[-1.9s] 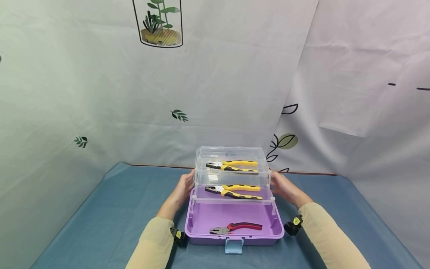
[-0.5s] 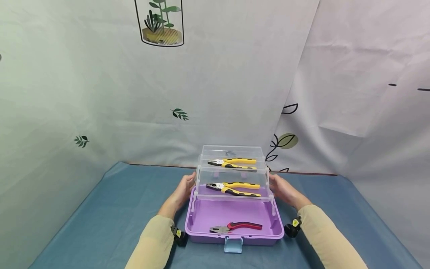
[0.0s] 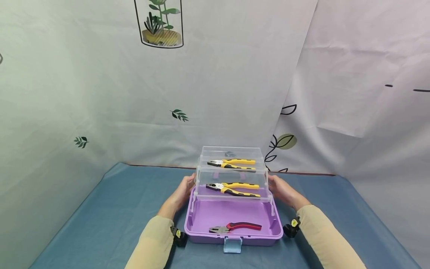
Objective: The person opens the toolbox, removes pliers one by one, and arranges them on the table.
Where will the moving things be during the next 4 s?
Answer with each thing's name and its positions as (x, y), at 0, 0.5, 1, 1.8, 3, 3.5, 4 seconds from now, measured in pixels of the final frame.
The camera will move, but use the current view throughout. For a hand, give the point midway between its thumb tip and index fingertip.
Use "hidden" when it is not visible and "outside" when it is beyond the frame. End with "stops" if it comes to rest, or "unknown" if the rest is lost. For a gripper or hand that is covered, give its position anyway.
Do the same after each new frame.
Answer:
left hand: (190, 178) (192, 181) (190, 193) (188, 200) stops
right hand: (264, 176) (263, 174) (267, 171) (263, 166) (242, 170) stops

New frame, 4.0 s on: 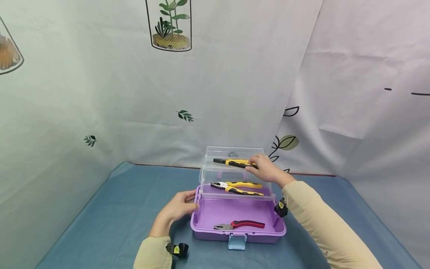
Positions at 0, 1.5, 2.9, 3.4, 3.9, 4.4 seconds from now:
yellow and black pliers: (236, 163) (239, 165) (242, 161) (246, 163) (251, 163) (256, 165)
right hand: (244, 168) (246, 169) (250, 167) (255, 170) (260, 170) (264, 174)

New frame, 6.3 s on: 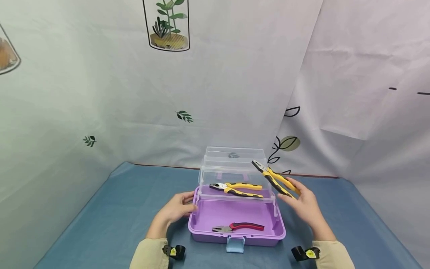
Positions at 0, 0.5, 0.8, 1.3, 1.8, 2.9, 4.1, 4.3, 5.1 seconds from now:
yellow and black pliers: (273, 176) (278, 176) (281, 175) (283, 177) (287, 176) (290, 183) (296, 197) stops
right hand: (282, 187) (286, 187) (289, 187) (291, 187) (295, 188) (298, 195) (306, 207) (305, 208) (302, 211)

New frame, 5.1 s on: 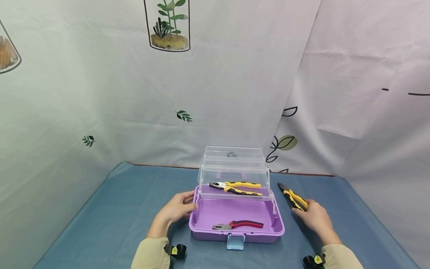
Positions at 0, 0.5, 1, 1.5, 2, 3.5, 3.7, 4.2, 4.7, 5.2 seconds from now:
yellow and black pliers: (292, 197) (290, 198) (290, 198) (290, 199) (290, 199) (284, 200) stops
right hand: (300, 208) (298, 212) (296, 216) (296, 219) (295, 214) (284, 195) (282, 193) (271, 188) (260, 187) (255, 187)

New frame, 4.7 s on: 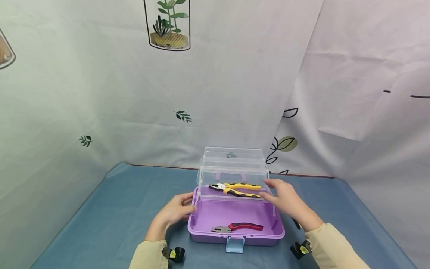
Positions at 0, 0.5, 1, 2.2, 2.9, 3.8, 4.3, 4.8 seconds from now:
right hand: (261, 189) (255, 189) (252, 190) (246, 190) (245, 190) (246, 198) (245, 198) (244, 194)

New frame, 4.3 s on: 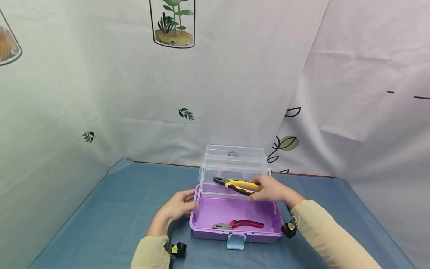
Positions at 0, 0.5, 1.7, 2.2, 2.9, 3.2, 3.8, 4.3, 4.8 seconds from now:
yellow and black pliers: (239, 185) (239, 185) (246, 183) (253, 183) (259, 183) (261, 183) (267, 184) (272, 184) (278, 183)
right hand: (247, 196) (245, 192) (255, 190) (262, 191) (269, 193) (270, 193) (276, 193) (281, 195) (287, 194)

